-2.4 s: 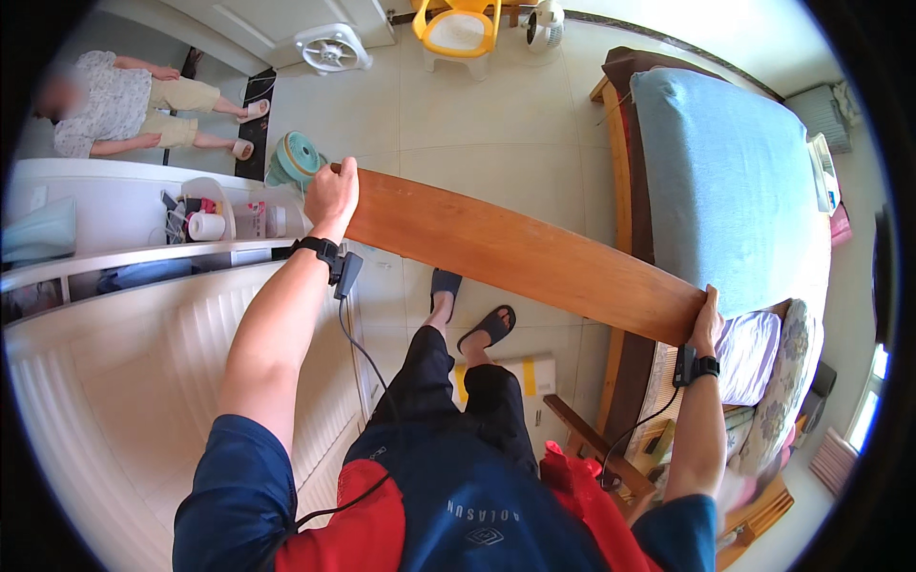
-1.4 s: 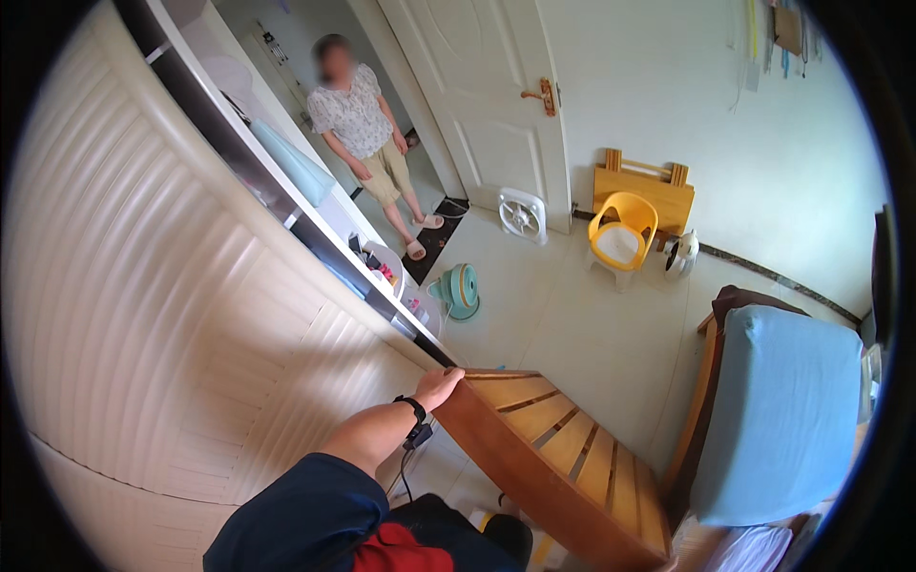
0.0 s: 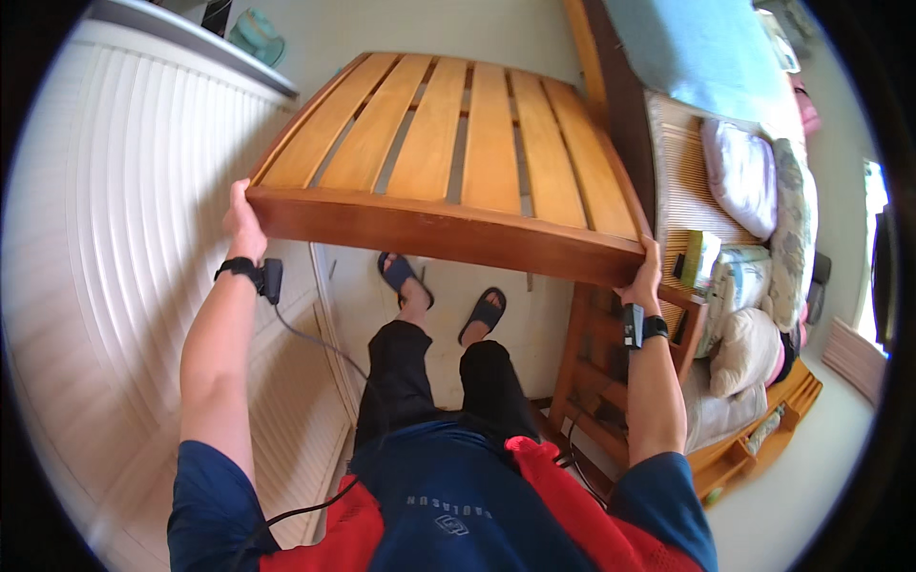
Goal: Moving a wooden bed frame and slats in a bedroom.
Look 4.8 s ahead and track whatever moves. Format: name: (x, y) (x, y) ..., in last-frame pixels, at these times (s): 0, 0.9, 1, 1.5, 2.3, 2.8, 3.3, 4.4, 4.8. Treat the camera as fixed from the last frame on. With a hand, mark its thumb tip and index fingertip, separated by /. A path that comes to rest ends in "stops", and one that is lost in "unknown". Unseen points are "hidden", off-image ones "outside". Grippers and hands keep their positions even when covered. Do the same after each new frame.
slatted wooden bed base: (455, 143) (461, 172) (456, 175) (451, 171) (458, 155) stops
left hand: (248, 176)/(258, 187) (310, 248)/(315, 248) (316, 248)/(321, 247) (345, 249)/(348, 243) (357, 241)/(350, 235) (432, 247)/(429, 222) (417, 241)/(426, 221) unknown
right hand: (647, 233)/(639, 237) (603, 219)/(599, 219) (594, 214)/(591, 212) (570, 208)/(567, 203) (522, 243)/(520, 243) (516, 280)/(516, 281) (527, 296)/(529, 295) (504, 329)/(503, 328) (509, 328)/(509, 325)

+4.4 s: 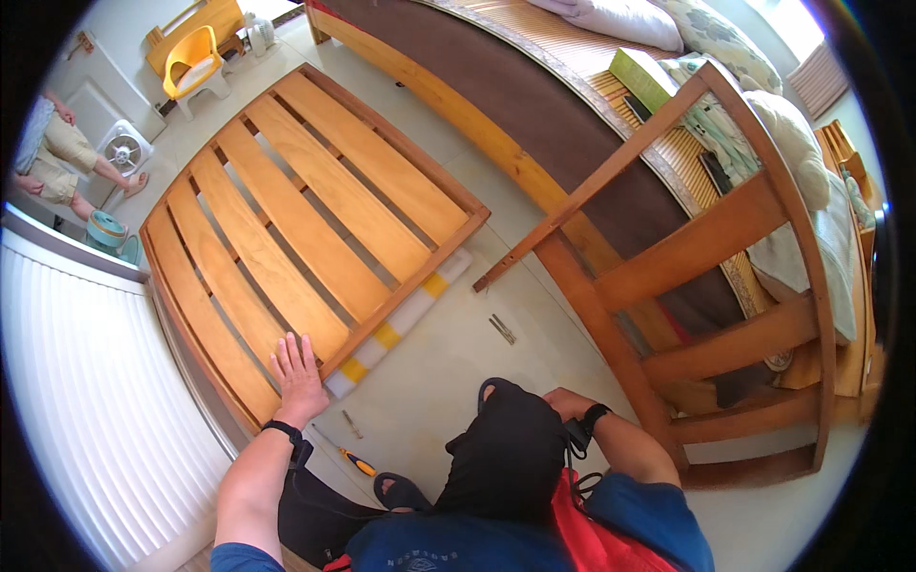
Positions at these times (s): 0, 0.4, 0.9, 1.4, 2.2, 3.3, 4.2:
wooden headboard with curved top rail: (708, 336) (708, 336) (708, 336) (708, 336) (708, 336) (706, 309) (747, 433)
right hand: (538, 417)/(537, 415) (543, 411)/(542, 406) (534, 385)/(533, 380) (513, 335)/(519, 331) (526, 345)/(534, 338) (804, 338)/(821, 308) (803, 492)/(850, 410)

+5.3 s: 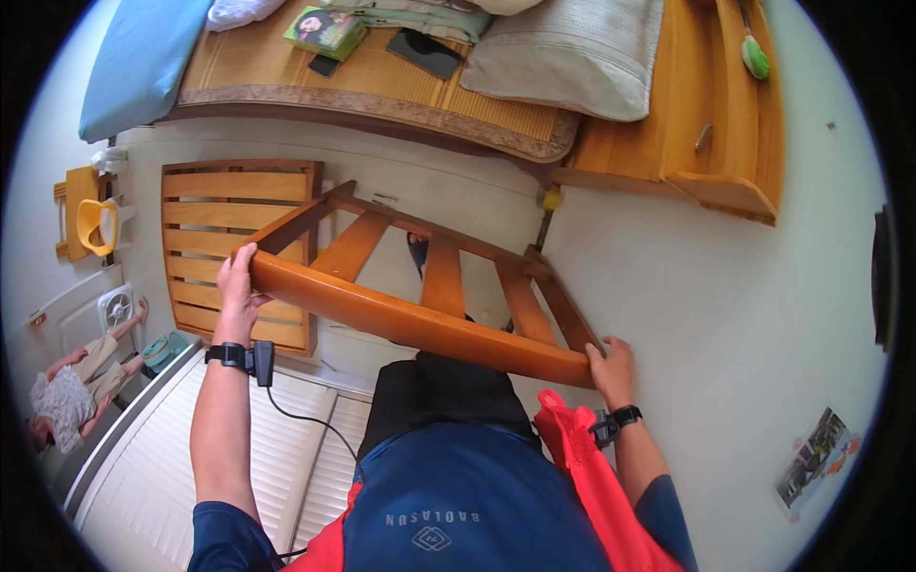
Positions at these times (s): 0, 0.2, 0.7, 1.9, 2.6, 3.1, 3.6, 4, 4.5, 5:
wooden headboard with curved top rail: (441, 293) (440, 286) (419, 291) (393, 268) (359, 294) (329, 331) (324, 317) (344, 319) (332, 312) (307, 301)
left hand: (248, 243)/(247, 249) (252, 234)/(252, 242) (256, 245)/(273, 244) (267, 226)/(284, 225) (378, 471)/(371, 442) (311, 469)/(318, 459) (305, 458)/(301, 451) (302, 447)/(296, 446) (287, 436)/(280, 439) (262, 415)/(257, 417)
right hand: (587, 343)/(598, 338) (572, 336)/(579, 331) (549, 349)/(569, 352) (443, 394)/(469, 413) (383, 456)/(386, 439) (327, 481)/(335, 475) (313, 388)/(324, 356) (318, 293)/(266, 290) (274, 286)/(243, 289) (232, 275)/(210, 280)

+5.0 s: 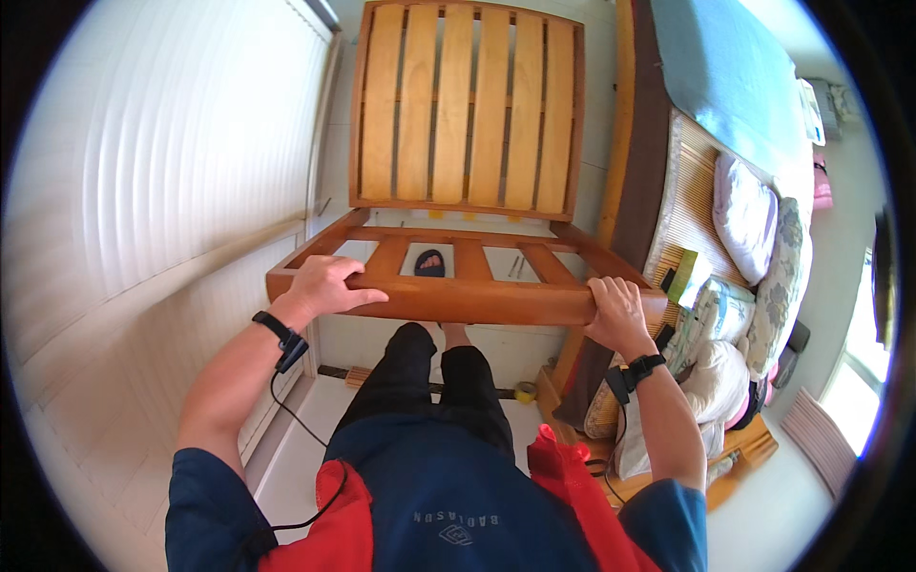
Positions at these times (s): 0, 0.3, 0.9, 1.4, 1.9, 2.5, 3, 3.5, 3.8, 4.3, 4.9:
wooden headboard with curved top rail: (469, 275) (470, 257) (483, 266) (476, 248) (475, 245) (477, 260) (472, 259) (389, 208) (398, 184) (412, 181) (419, 187)
left hand: (379, 299)/(356, 276) (375, 277)/(352, 254) (379, 262)/(353, 247) (384, 251)/(358, 245) (365, 236)/(360, 233) (418, 307)/(415, 310) (429, 241)/(432, 237) (412, 211)/(417, 205) (416, 203)/(425, 194) (432, 200)/(435, 203) (412, 193)/(421, 190)
right hand: (593, 315)/(593, 287) (592, 294)/(591, 265) (594, 285)/(594, 259) (595, 285)/(598, 256) (573, 275)/(581, 247) (580, 283)/(587, 248) (580, 285)/(591, 250) (589, 299)/(607, 256) (561, 303)/(611, 253) (574, 285)/(586, 259) (573, 289)/(592, 255)

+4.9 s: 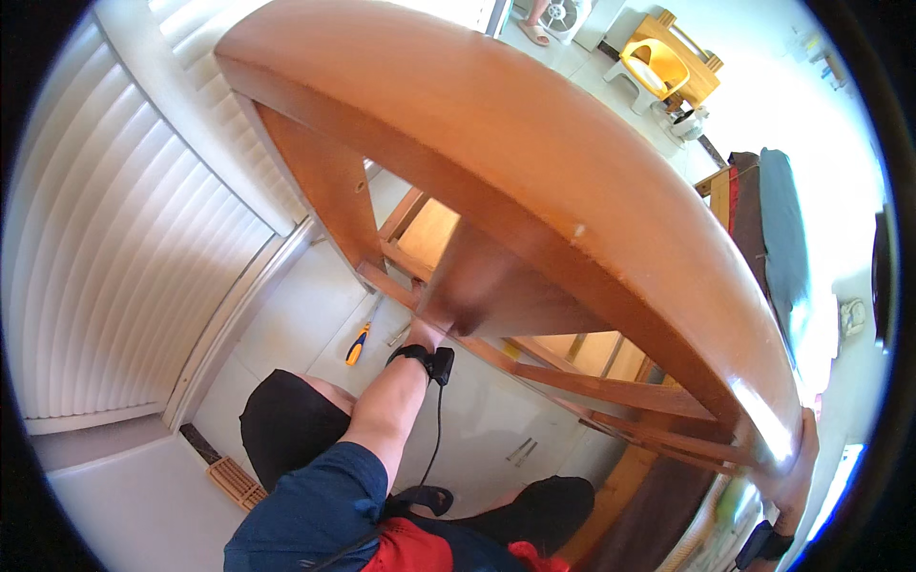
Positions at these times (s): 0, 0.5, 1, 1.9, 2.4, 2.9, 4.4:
wooden headboard with curved top rail: (501, 279) (520, 266) (557, 274) (543, 284) (533, 265) (543, 275) (518, 265)
left hand: (444, 301)/(452, 306) (446, 289)/(460, 291) (419, 290)/(429, 291) (419, 275)/(416, 277) (413, 283)/(410, 284) (417, 289)/(412, 290) (403, 302)/(399, 300)
right hand: (744, 477)/(791, 414) (752, 478)/(790, 413) (743, 455)/(783, 384) (758, 475)/(770, 441) (754, 447)/(773, 418) (757, 453)/(776, 412) (747, 446)/(785, 396)

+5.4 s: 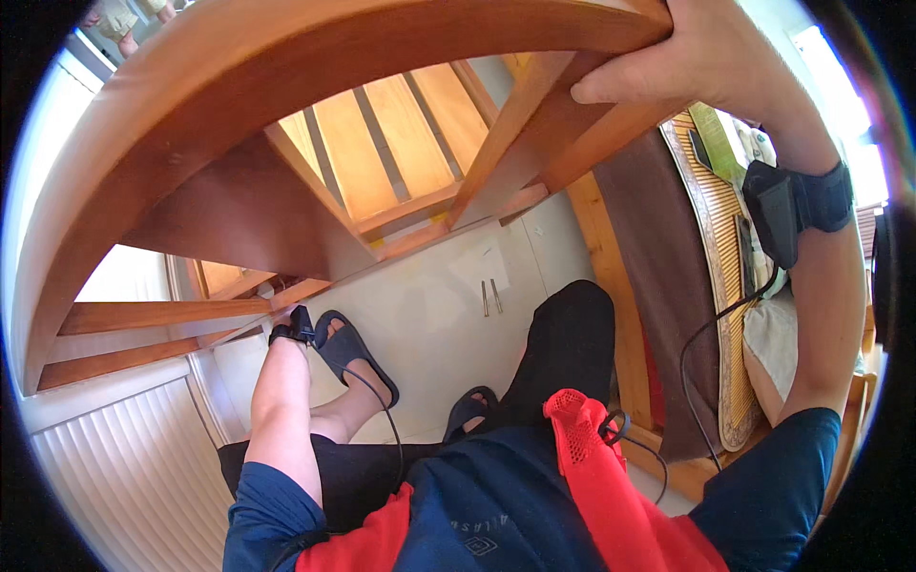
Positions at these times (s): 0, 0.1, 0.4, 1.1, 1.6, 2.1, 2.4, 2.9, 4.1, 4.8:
wooden headboard with curved top rail: (265, 207) (265, 209) (264, 215) (302, 212) (283, 233) (294, 222) (321, 339) (172, 253) hidden hidden
left hand: (308, 307)/(308, 306) (307, 308)/(308, 307) (308, 310)/(309, 309) (325, 318)/(327, 315) (328, 302)/(321, 291) (327, 305)/(323, 301) (361, 310)/(360, 310) (325, 386)/(343, 382) unknown
right hand: (571, 116)/outside (573, 124)/outside (560, 119)/outside (654, 117)/outside (685, 112)/outside (642, 77)/outside (681, 51)/outside unknown

